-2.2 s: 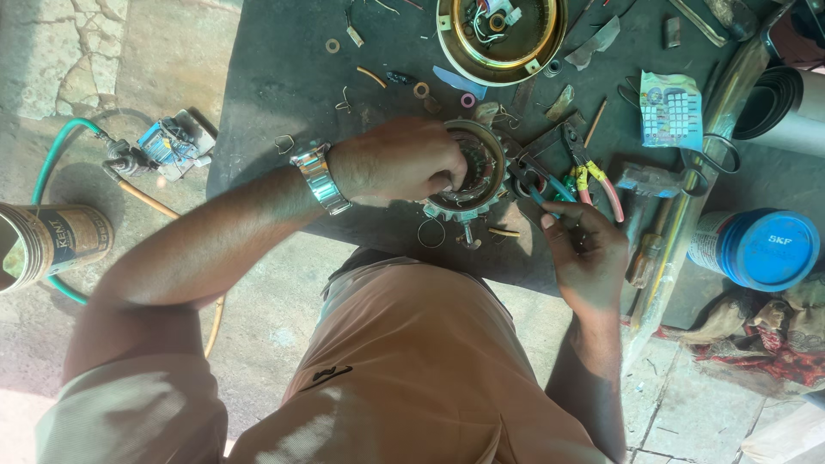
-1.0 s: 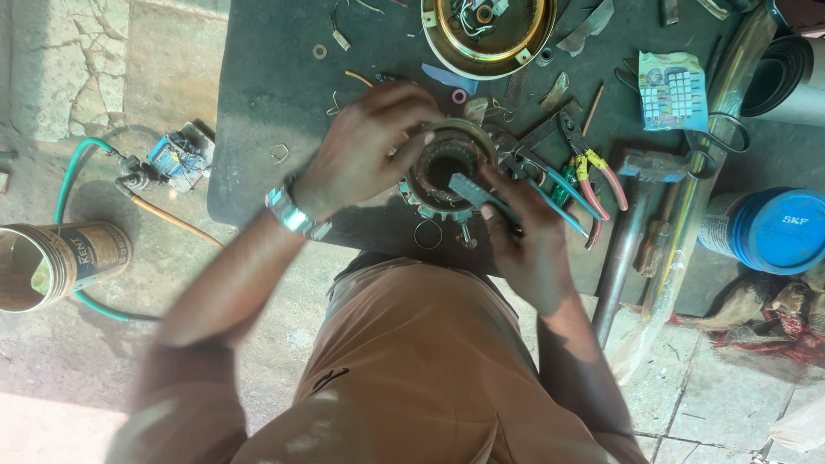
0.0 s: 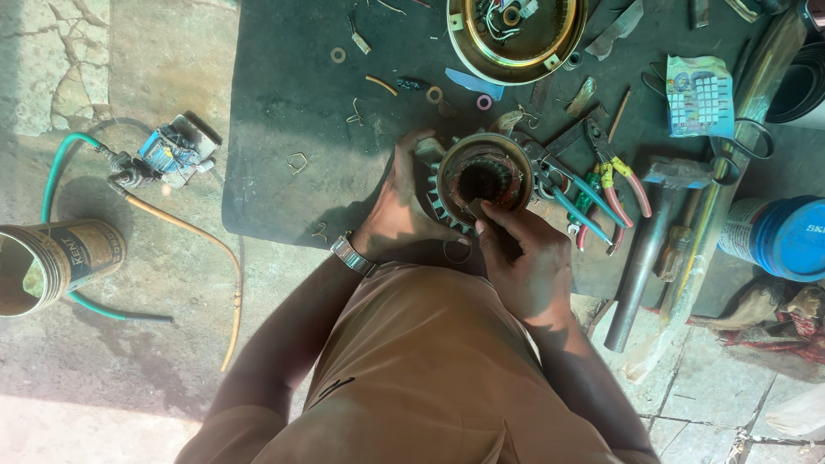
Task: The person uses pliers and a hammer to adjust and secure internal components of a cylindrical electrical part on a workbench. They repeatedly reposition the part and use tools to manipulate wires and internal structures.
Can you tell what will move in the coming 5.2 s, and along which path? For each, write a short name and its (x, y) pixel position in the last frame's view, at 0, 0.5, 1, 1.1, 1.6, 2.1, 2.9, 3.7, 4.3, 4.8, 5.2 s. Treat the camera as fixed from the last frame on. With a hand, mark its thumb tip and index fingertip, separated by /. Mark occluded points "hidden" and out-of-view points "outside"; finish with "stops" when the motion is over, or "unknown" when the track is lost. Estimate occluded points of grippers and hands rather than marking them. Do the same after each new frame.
left hand: (465, 241)/(428, 128) (471, 234)/(420, 131) (479, 233)/(406, 144) (478, 234)/(407, 144) (475, 237)/(409, 146) (474, 238)/(410, 145) (472, 237)/(407, 146) stops
right hand: (480, 225)/(486, 204) (481, 219)/(485, 202) (489, 222)/(490, 205) (489, 224)/(486, 203) (490, 222)/(494, 189) (495, 223)/(495, 189) (483, 222)/(483, 201) (488, 216)/(484, 195) (495, 216)/(490, 192) (488, 214)/(482, 197) (488, 215)/(480, 197)

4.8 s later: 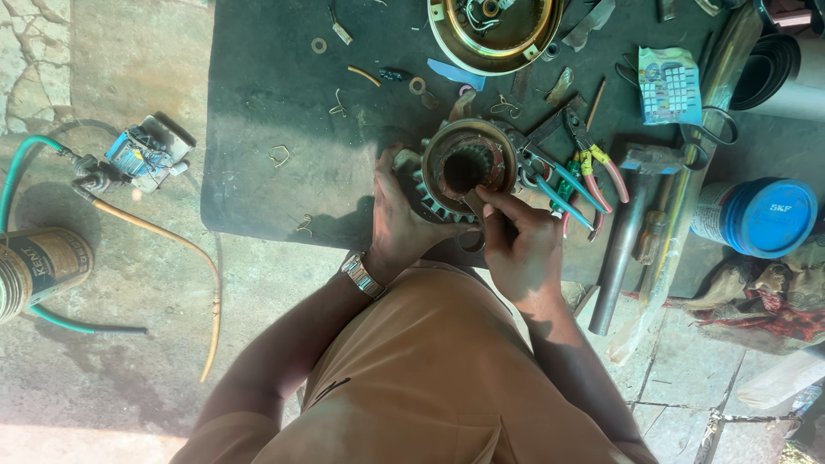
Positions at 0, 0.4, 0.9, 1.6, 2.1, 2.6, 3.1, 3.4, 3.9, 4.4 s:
right hand: (489, 208)/(481, 191) (489, 209)/(480, 191) (489, 213)/(484, 192) (493, 211)/(482, 191) (490, 215)/(482, 196) (494, 211)/(486, 191) (493, 212)/(484, 191) (489, 218)/(485, 192) (492, 209)/(483, 189) (501, 211)/(500, 186)

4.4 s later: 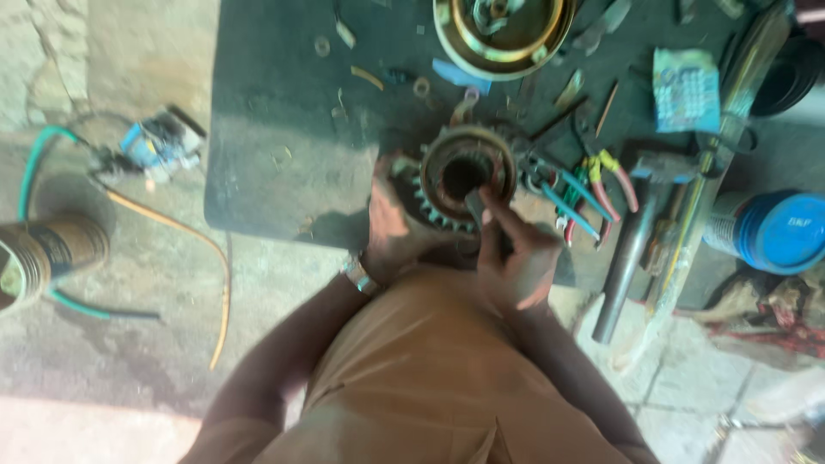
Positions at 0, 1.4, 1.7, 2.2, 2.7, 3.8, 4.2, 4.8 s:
flat metal blade: (477, 206) (521, 202) (521, 211) stops
red and yellow handled pliers: (599, 162) (599, 162) (580, 152) (597, 150) (559, 232) (665, 274) (586, 215) (477, 245)
left hand: (468, 236)/(394, 155) (456, 191)/(463, 183) (450, 184)/(467, 185) (435, 156)/(434, 115) (418, 142)/(420, 122) (427, 232)/(415, 136) stops
right hand: (490, 216)/(488, 190) (531, 219)/(540, 184) (578, 177)/(592, 146) (590, 163)/(602, 137) (582, 243)/(557, 229) (568, 291)/(591, 284) (514, 245)/(567, 225) (465, 268)/(489, 260)

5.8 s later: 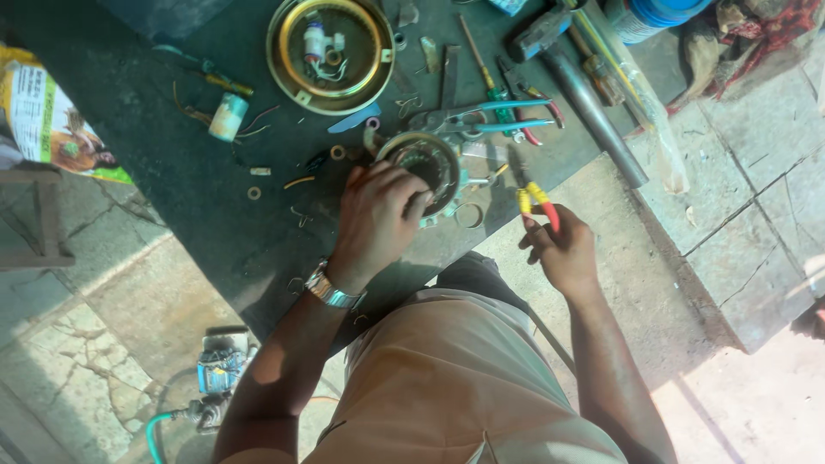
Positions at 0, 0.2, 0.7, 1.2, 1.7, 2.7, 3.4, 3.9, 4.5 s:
finned cylindrical motor housing: (420, 177) (420, 182) (419, 181) (414, 171) (406, 182) (407, 191) (411, 195) (407, 199) (403, 193)
red and yellow handled pliers: (531, 197) (506, 189) (455, 110) (455, 110) (455, 110) (455, 110) (455, 110) (455, 110) (447, 114)
metal-handled hammer: (571, 84) (571, 84) (563, 79) (547, 75) (561, 74) (575, 128) (579, 129) (559, 89) (554, 104)
left hand: (428, 196)/(423, 192) (427, 205)/(422, 201) (424, 210)/(418, 203) (414, 202)/(413, 201) (404, 190)/(408, 176) (405, 206)/(406, 209) (408, 216)/(404, 214) (403, 215)/(401, 218) (414, 227)/(408, 218)
right hand: (530, 222)/(529, 211) (525, 205)/(516, 200) (554, 125)/(564, 88) (564, 119)/(574, 92) (573, 126)/(573, 115) (565, 150)/(562, 145) (563, 143)/(560, 142) (563, 92)/(573, 89) (435, 136)/(447, 84)

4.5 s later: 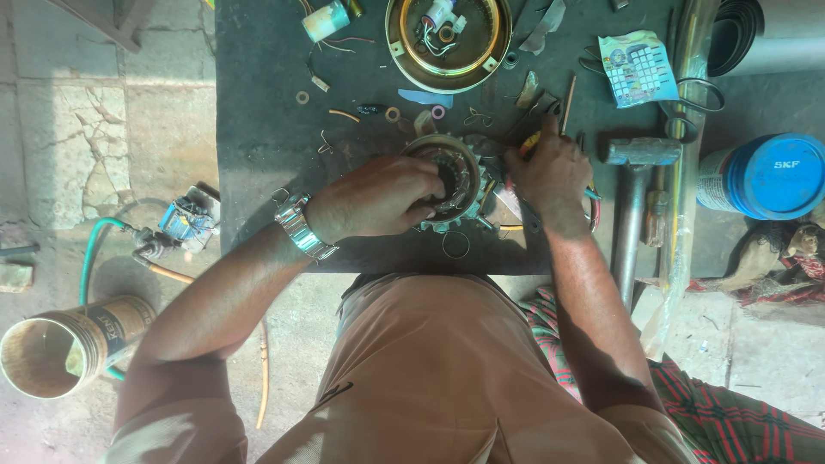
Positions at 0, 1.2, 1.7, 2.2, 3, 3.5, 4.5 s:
red and yellow handled pliers: (531, 142) (521, 243) (492, 230) (470, 245) (491, 255) (510, 245) (483, 219)
left hand: (430, 216)/(431, 205) (424, 218)/(424, 210) (421, 233)/(429, 208) (421, 233)/(432, 202) (426, 236)/(432, 198) stops
right hand: (507, 153)/(550, 116) (523, 259)/(512, 222) (518, 249)/(494, 209) (468, 276)/(475, 221) (488, 277)/(498, 252) (511, 265)/(513, 248) (495, 243)/(503, 230)

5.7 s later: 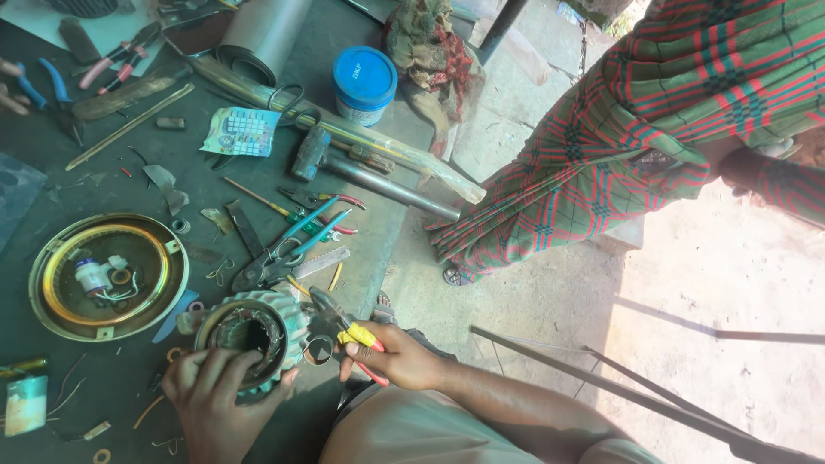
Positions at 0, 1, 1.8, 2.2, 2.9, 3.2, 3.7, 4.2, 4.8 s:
finned cylindrical motor housing: (251, 342) (221, 365) (230, 367) (236, 363) (245, 335) (235, 350) (208, 359) (222, 352) (234, 337)
red and yellow handled pliers: (353, 335) (332, 311) (331, 315) (322, 318) (325, 280) (303, 267) (327, 272) (274, 288) (276, 318)
left hand: (290, 371)/(253, 356) (211, 402)/(225, 380) (222, 399)/(230, 377) (230, 392)/(241, 369) (249, 354)/(251, 351) (255, 354)/(248, 345) (238, 359)/(233, 342) (240, 358)/(243, 348) (241, 348)/(245, 347)
right hand: (348, 348)/(339, 352) (330, 327)/(326, 332) (329, 331)/(320, 325) (322, 336)/(317, 328) (316, 292)/(304, 290) (297, 282)/(281, 277) (327, 282)/(319, 267) (300, 287)/(239, 280) (324, 293)/(286, 275)

